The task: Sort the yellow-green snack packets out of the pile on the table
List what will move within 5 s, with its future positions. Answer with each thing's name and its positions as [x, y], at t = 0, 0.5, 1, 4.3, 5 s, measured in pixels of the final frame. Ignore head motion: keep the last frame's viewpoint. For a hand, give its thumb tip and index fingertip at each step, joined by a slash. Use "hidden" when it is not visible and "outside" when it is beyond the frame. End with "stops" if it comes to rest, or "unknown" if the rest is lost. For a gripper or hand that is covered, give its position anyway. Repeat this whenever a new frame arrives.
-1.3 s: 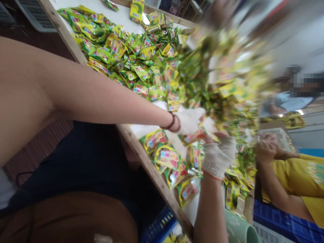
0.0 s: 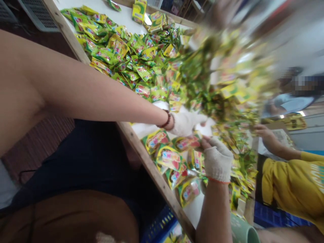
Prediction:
yellow-green snack packet stack: [188, 142] [197, 139] [187, 167] stops
yellow-green snack packet bunch: hidden hidden hidden [209, 130] [199, 139]
right hand: [201, 139]/[201, 135] [206, 138]/[204, 134] [197, 136]/[196, 134] [207, 133]/[204, 130] [202, 138]/[202, 140]

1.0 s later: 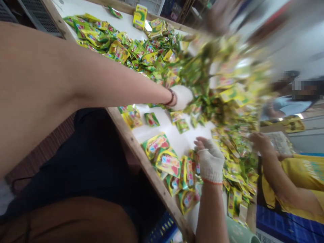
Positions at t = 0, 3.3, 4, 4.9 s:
yellow-green snack packet bunch: hidden [209, 135] [199, 144] [200, 145]
left hand: [183, 108]/[186, 105] [223, 113]/[213, 114] [185, 143]/[192, 131] [187, 146]/[201, 136]
right hand: [198, 141]/[197, 139] [207, 138]/[205, 135] [203, 144]/[202, 145] [205, 145]/[205, 150]

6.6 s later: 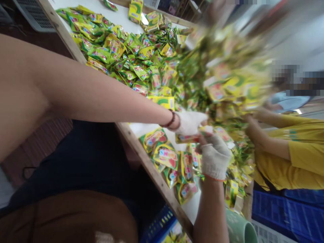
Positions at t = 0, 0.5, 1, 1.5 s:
left hand: [197, 135]/[203, 128] [194, 131]/[201, 128] [190, 131]/[195, 129] unknown

